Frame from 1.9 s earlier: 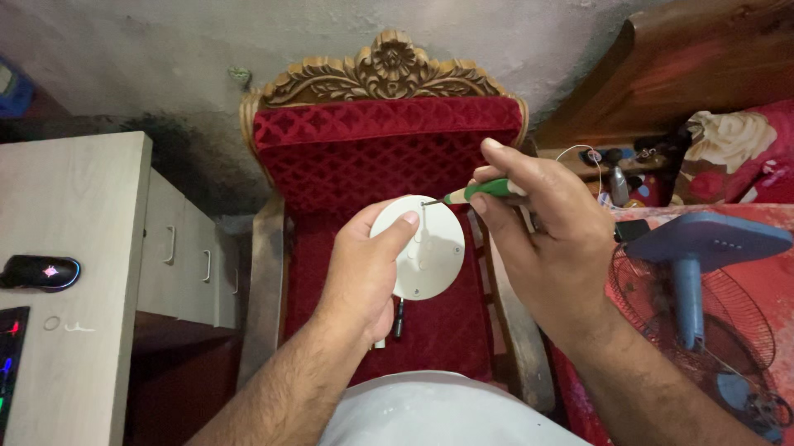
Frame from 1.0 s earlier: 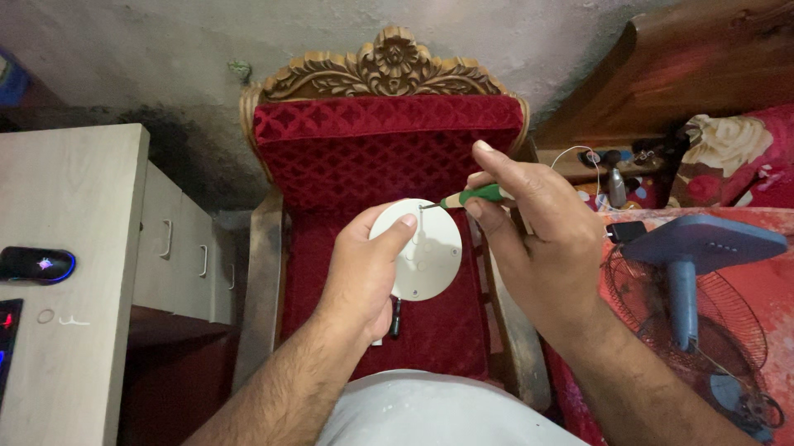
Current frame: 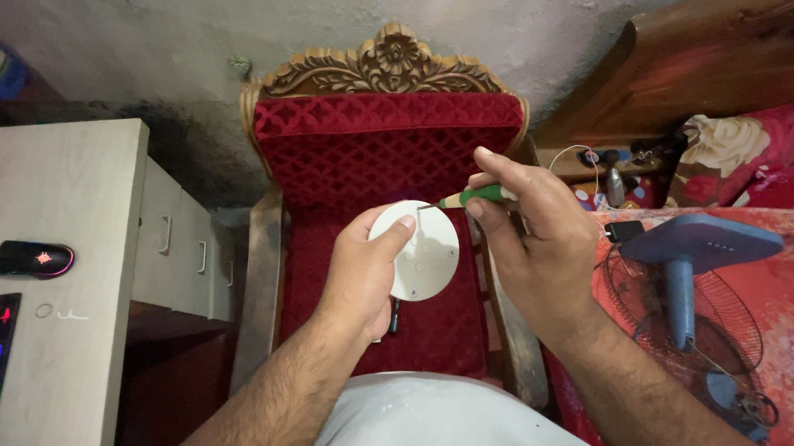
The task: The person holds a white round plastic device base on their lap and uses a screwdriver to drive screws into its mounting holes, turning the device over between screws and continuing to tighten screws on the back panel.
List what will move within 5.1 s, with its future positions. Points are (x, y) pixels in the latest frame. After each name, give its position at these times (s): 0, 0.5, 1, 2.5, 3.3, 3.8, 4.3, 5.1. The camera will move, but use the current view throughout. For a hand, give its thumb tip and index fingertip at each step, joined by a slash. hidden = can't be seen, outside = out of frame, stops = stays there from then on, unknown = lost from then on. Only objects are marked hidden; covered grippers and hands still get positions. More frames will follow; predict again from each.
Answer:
white round plastic device base: (412, 250) (414, 259) (418, 266) (417, 269) (428, 277) (424, 279) (399, 244) (384, 260)
green and cream screwdriver: (476, 196) (460, 204) (448, 209) (445, 209) (454, 212) (444, 219) (417, 194) (392, 234)
left hand: (409, 219)/(417, 208) (410, 229)/(417, 217) (415, 232)/(419, 210) (414, 230)/(426, 215) (424, 236)/(440, 223) (419, 239)/(434, 230) (397, 213)/(406, 200) (381, 237)/(386, 227)
right hand: (471, 200)/(480, 151) (459, 209)/(462, 157) (456, 207)/(454, 174) (457, 199)/(450, 163) (454, 206)/(453, 185) (433, 221)/(429, 193) (412, 195)/(408, 174) (387, 233)/(387, 223)

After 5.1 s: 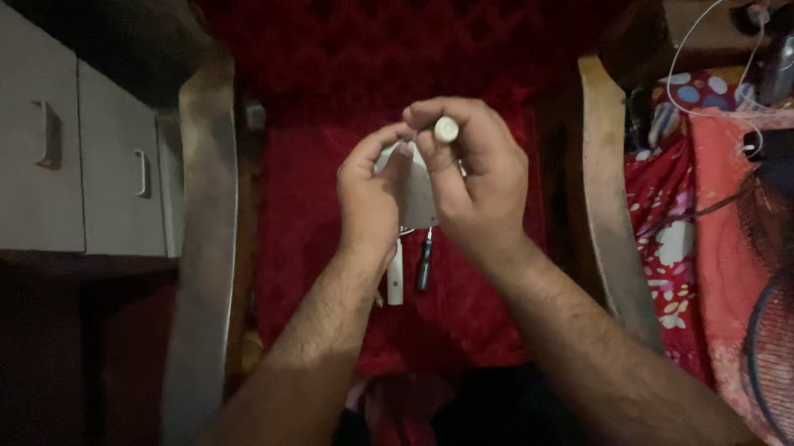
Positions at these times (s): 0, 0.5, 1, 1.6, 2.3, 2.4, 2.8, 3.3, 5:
white round plastic device base: (411, 185) (426, 226) (444, 291) (483, 333) (470, 341) (472, 342) (481, 369) (472, 404) (449, 367)
green and cream screwdriver: (433, 134) (461, 208) (505, 328) (575, 435) outside outside outside outside (466, 292)
left hand: (406, 143)/(416, 127) (421, 187)/(432, 169) (442, 255)/(453, 228) (489, 308)/(495, 267) (475, 315)/(487, 281) (482, 314)/(495, 280) (491, 340)/(508, 302) (483, 372)/(504, 346) (453, 335)/(463, 303)
right hand: (425, 130)/(424, 109) (454, 210)/(456, 194) (491, 322)/(514, 306) (572, 427)/(616, 433) outside outside outside outside outside

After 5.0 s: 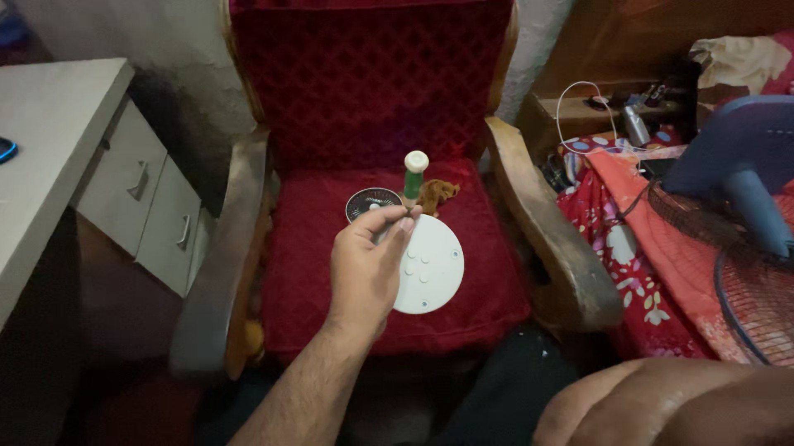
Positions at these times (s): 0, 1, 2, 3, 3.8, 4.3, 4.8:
white round plastic device base: (416, 264) (410, 273) (424, 266) (477, 233) (466, 323) (461, 332) (416, 302)
green and cream screwdriver: (413, 186) (402, 192) (420, 165) (529, 101) (531, 172) (529, 155) (455, 224)
left hand: (410, 220)/(416, 207) (405, 231)/(412, 220) (423, 214)/(433, 204) (435, 176)/(469, 170) (388, 256)/(477, 232) (377, 246)/(488, 238) (364, 250)/(417, 231)

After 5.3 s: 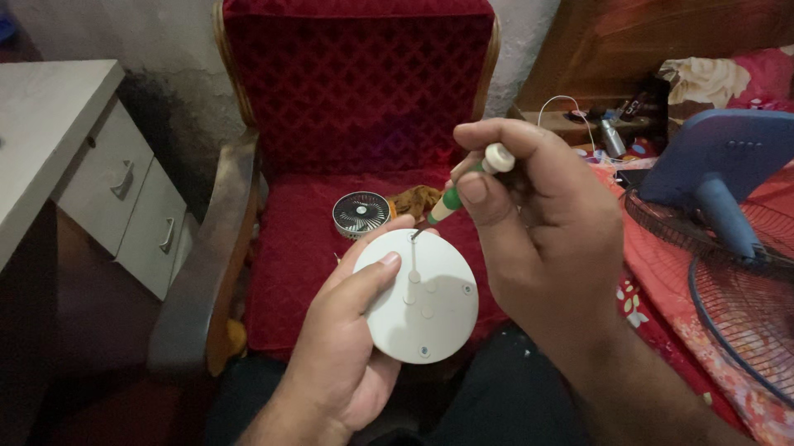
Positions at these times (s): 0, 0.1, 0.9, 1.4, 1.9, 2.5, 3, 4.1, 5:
white round plastic device base: (416, 296) (417, 297) (416, 278) (418, 278) (410, 211) (407, 8) outside outside outside
green and cream screwdriver: (452, 198) (451, 198) (449, 171) (448, 172) (419, 111) outside outside outside outside
left hand: (388, 254)/(415, 219) (388, 258)/(414, 223) (389, 235)/(410, 206) (391, 233)/(411, 210) (388, 182)/(403, 170) outside outside outside outside
right hand: (469, 175)/(470, 141) (466, 173)/(466, 136) (465, 152)/(471, 90) (439, 165)/(461, 116) (410, 107)/(422, 66) outside outside outside outside

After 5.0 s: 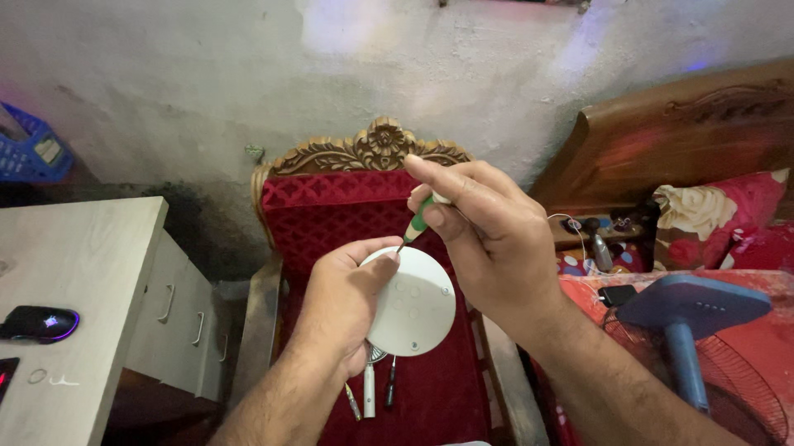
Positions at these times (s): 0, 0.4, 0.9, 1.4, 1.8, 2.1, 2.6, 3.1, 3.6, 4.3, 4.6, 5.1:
white round plastic device base: (404, 301) (412, 297) (412, 305) (417, 313) (417, 316) (418, 321) (415, 315) (416, 311) (407, 316) (410, 306) stops
green and cream screwdriver: (422, 218) (432, 209) (427, 224) (433, 239) (437, 237) (435, 245) (429, 237) (439, 224) (430, 228) (430, 216) (431, 225) (427, 227)
left hand: (393, 253)/(406, 241) (403, 251)/(413, 237) (402, 258)/(413, 244) (408, 265)/(420, 253) (406, 268)/(418, 253) (409, 274)/(421, 262) (402, 267)/(415, 255) (403, 263)/(415, 247) stops
right hand: (430, 204)/(415, 159) (437, 198)/(456, 170) (440, 216)/(432, 181) (440, 228)/(438, 196) (451, 228)/(457, 185) (435, 235)/(447, 208) (443, 222)/(454, 181) (455, 216)/(466, 168) (435, 220)/(444, 173) (441, 209)/(431, 154) (427, 219)/(428, 166) (434, 221)/(430, 168)

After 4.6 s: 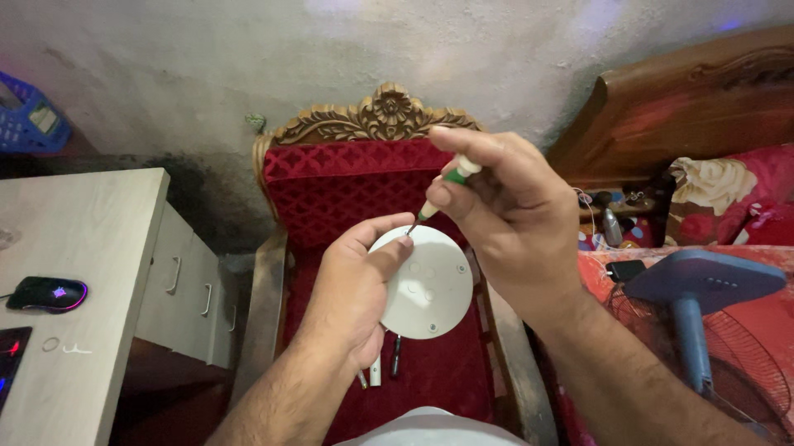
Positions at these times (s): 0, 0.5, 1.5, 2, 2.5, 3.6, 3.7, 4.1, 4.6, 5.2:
white round plastic device base: (418, 281) (418, 284) (420, 295) (423, 295) (426, 298) (411, 302) (410, 304) (407, 305) (415, 296) (412, 286)
green and cream screwdriver: (440, 196) (436, 198) (429, 210) (438, 208) (457, 202) hidden hidden hidden outside (527, 262)
left hand: (409, 238)/(419, 217) (410, 242)/(417, 221) (411, 244)/(423, 240) (416, 247)/(425, 241) (412, 253)/(422, 246) (401, 256)/(410, 245) (401, 255)/(411, 245) (398, 259)/(405, 249) (404, 250)/(411, 237) (401, 243)/(410, 230)
right hand: (437, 190)/(439, 132) (444, 191)/(441, 133) (435, 200)/(429, 143) (449, 199)/(450, 132) (473, 179)/(483, 134) outside outside outside outside (551, 271)/(530, 209)

